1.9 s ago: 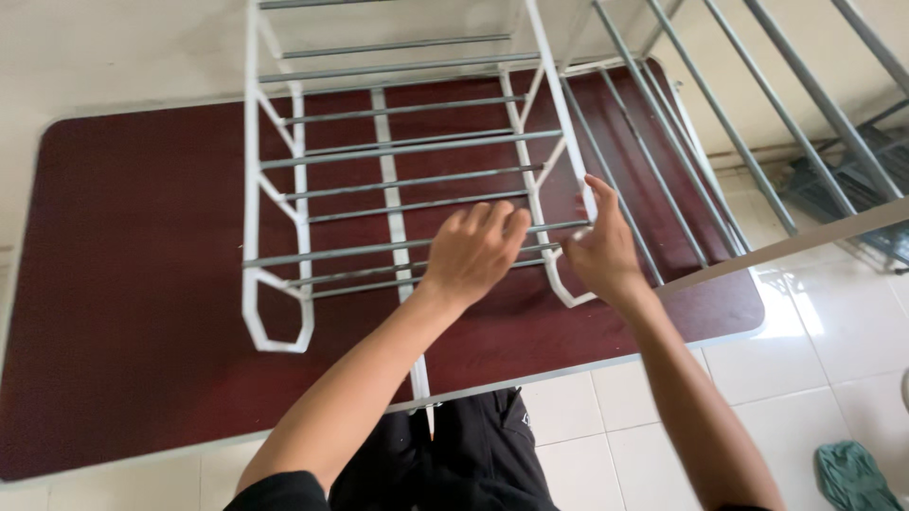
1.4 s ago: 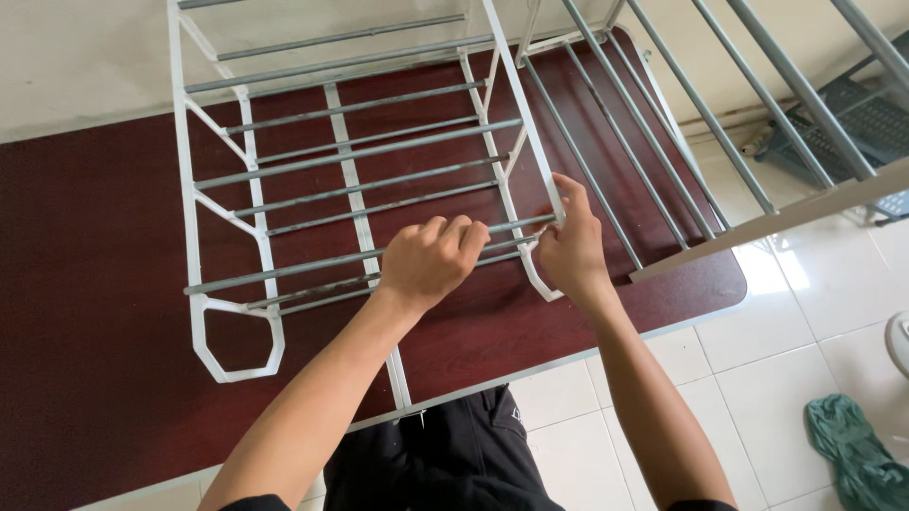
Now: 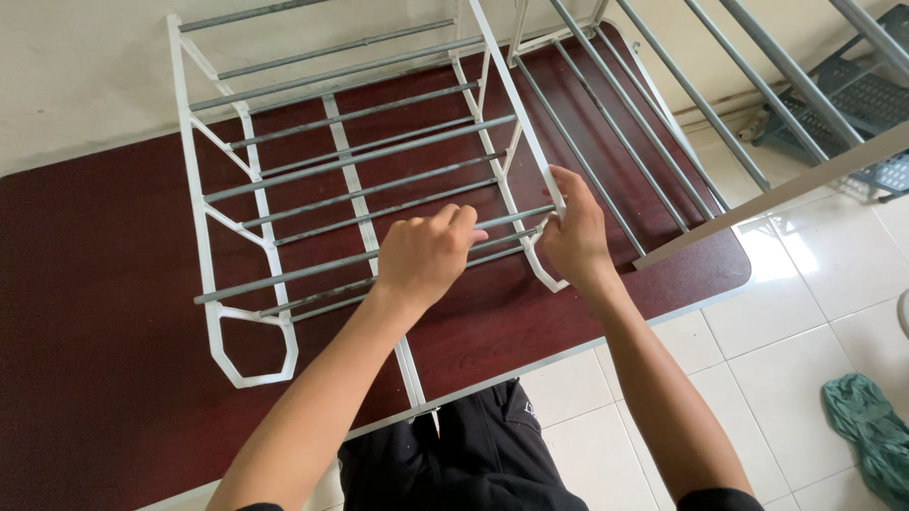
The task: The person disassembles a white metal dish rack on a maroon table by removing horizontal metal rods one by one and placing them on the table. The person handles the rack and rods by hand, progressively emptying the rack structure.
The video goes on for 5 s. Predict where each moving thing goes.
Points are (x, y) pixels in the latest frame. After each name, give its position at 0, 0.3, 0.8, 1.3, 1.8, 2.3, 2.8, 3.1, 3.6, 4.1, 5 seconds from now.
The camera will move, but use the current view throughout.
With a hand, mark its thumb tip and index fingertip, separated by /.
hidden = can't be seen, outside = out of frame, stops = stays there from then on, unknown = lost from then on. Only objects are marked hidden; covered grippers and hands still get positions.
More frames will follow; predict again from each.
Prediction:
white rack with metal rods: (364, 173) (363, 172) (364, 172) (364, 173) (365, 170) (366, 171) (368, 169) (365, 170) (368, 167) (383, 180) (383, 180)
gray metal rod: (375, 254) (377, 256) (379, 260) (380, 260) (379, 255) (380, 262) (377, 257) (375, 259) (345, 269) (323, 291) (84, 314)
left hand: (490, 233)/(455, 240) (489, 232)/(454, 240) (462, 222)/(457, 229) (481, 234)/(450, 247) (461, 222)/(446, 240) (473, 236)/(442, 248) (436, 225)/(436, 241) (464, 237)/(434, 249) (437, 240)/(406, 255) (383, 263)/(387, 241) (131, 353)/(128, 344)
right hand: (556, 219)/(553, 169) (557, 217)/(554, 166) (557, 219)/(552, 168) (558, 220)/(553, 169) (559, 218)/(554, 167) (557, 216)/(552, 165) (556, 217)/(552, 167) (554, 219)/(549, 171) (557, 216)/(554, 168) (430, 254)/(413, 229) (176, 329)/(153, 276)

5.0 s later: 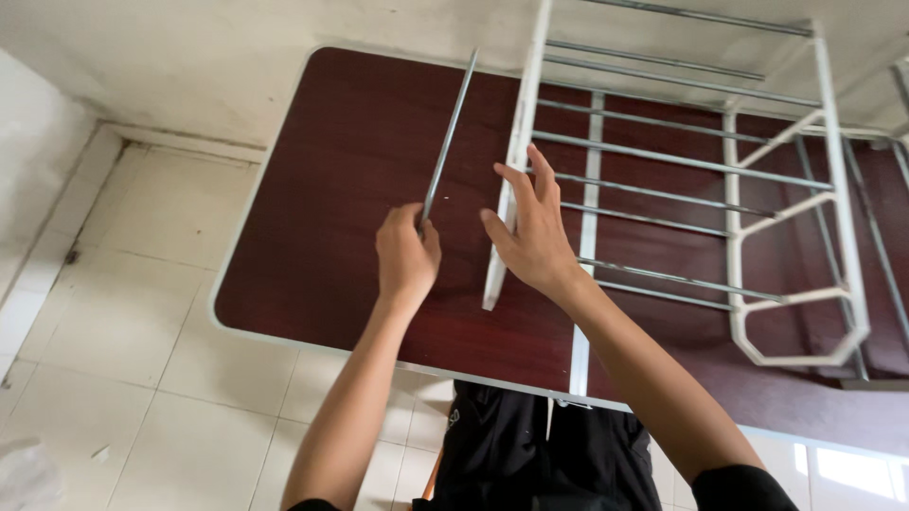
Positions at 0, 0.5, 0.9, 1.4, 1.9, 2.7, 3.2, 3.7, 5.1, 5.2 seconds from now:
white rack with metal rods: (665, 187) (661, 170) (657, 169) (677, 173) (700, 190) (694, 224) (696, 238) stops
gray metal rod: (438, 170) (409, 203) (408, 200) (419, 201) (434, 214) stops
gray metal rod: (679, 160) (679, 160) (679, 160) (679, 160) (679, 160) (679, 160) (679, 160) (691, 229) (695, 240) (694, 242)
left hand: (427, 217)/(426, 209) (411, 224)/(407, 219) (408, 223)/(402, 219) (436, 220)/(419, 195) (556, 197)/(539, 158) (534, 217)/(530, 175) (550, 227)/(531, 187) (544, 219)/(530, 184) (537, 222)/(530, 192) (539, 221)/(532, 191)
right hand: (485, 217)/(498, 167) (499, 228)/(485, 182) (499, 229)/(486, 184) (570, 216)/(572, 182) (583, 269)/(581, 260) (579, 306)/(577, 305) (612, 256)/(609, 243) (569, 218)/(574, 209) (567, 220)/(577, 218) (573, 218)/(576, 216)

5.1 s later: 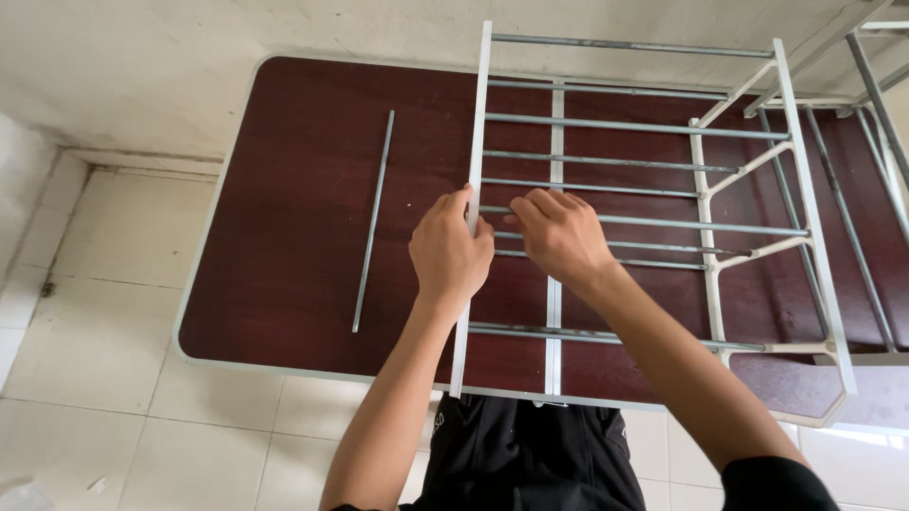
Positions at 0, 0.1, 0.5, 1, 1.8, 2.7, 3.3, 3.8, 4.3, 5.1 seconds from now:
right hand: (508, 215)/(517, 211) (514, 212)/(517, 209) (513, 215)/(515, 213) (518, 215)/(511, 218) (512, 217)/(517, 210) (514, 219)/(524, 219) (510, 223)/(526, 216) (509, 219)/(525, 222) (509, 221)/(525, 216) (532, 219)/(523, 219)

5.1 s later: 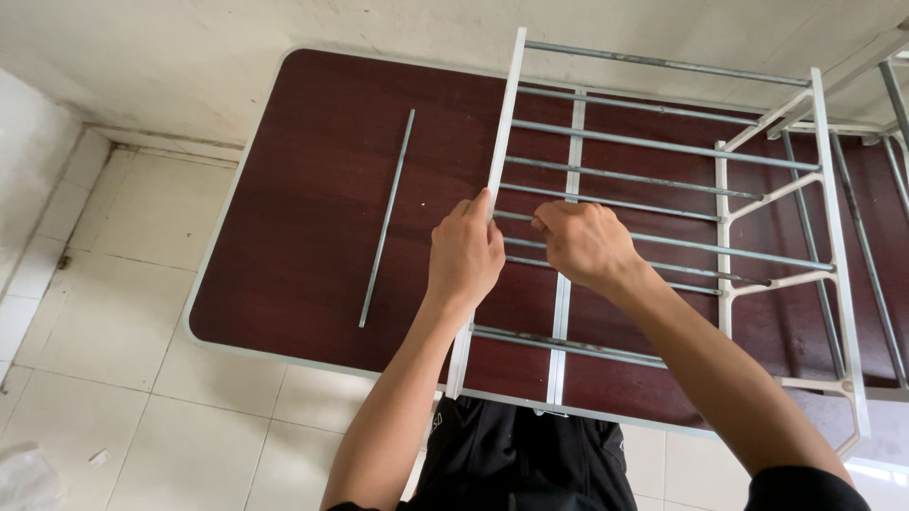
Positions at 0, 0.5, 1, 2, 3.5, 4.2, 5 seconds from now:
white rack with metal rods: (655, 238) (655, 240) (656, 237) (666, 232) (669, 225) (673, 228) (685, 227)
gray metal rod: (662, 240) (666, 233) (664, 233) (665, 235) (645, 227) (651, 231) (660, 227)
left hand: (491, 219)/(488, 192) (495, 218)/(487, 187) (498, 216)/(487, 186) (776, 266)/(781, 248) (779, 261)/(751, 249) (746, 241)/(746, 243) (768, 256)/(742, 243)
right hand: (548, 223)/(539, 223) (560, 207)/(551, 211) (544, 210)/(555, 218) (794, 290)/(879, 231) (827, 278)/(845, 239) (830, 282)/(850, 242) (829, 281)/(880, 229)

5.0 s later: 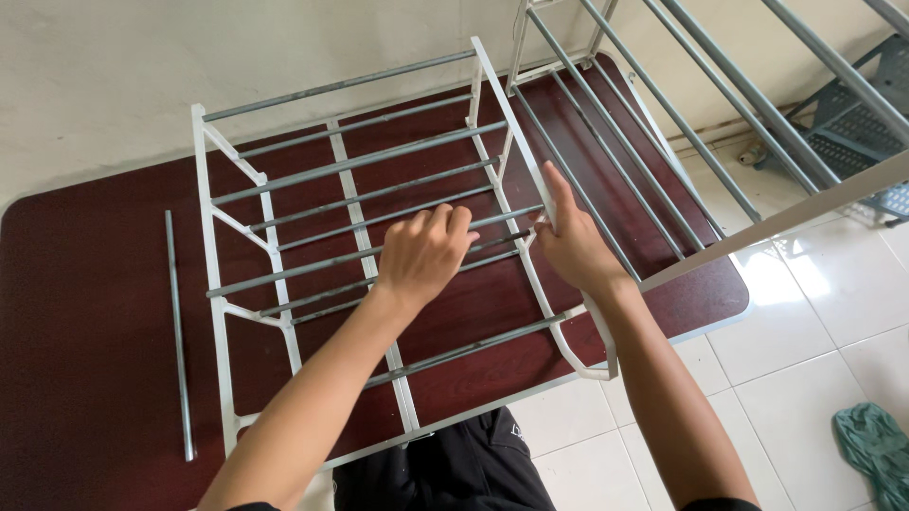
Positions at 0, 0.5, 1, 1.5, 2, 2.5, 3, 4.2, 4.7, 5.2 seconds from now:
left hand: (477, 230)/(452, 229) (461, 224)/(451, 229) (473, 233)/(445, 240) (452, 221)/(442, 236) (466, 235)/(439, 239) (459, 235)/(438, 226) (432, 230)/(430, 240) (426, 226)/(426, 241) (449, 231)/(420, 252) (419, 232)/(423, 244)

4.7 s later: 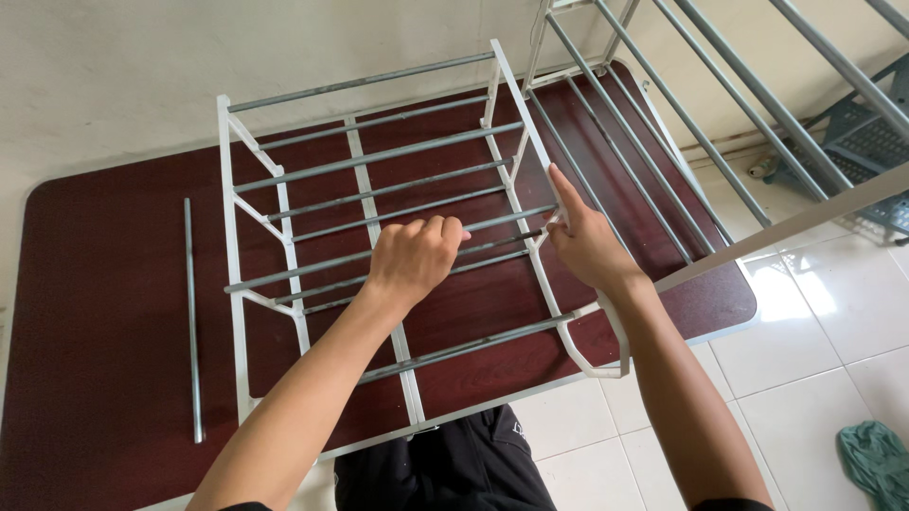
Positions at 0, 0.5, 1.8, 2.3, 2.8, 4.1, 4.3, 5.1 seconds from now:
white rack with metal rods: (403, 238) (405, 239) (434, 241) (434, 241) (427, 235) (391, 242) (386, 242) (363, 268)
gray metal rod: (391, 248) (390, 250) (293, 295) (190, 300) (135, 321) (168, 340) (167, 340) (135, 346)
left hand: (468, 227)/(439, 246) (440, 226)/(443, 238) (322, 280)/(322, 259) (173, 345)/(160, 337) (145, 346)/(142, 339) (173, 353)/(162, 342) (170, 353)/(159, 342) (152, 338)/(134, 322)
right hand: (554, 226)/(554, 165) (556, 228)/(556, 165) (348, 236)/(333, 240) (203, 211)/(206, 228) (186, 305)/(178, 277) (190, 322)/(180, 290) (189, 321)/(179, 290) (164, 285)/(148, 280)

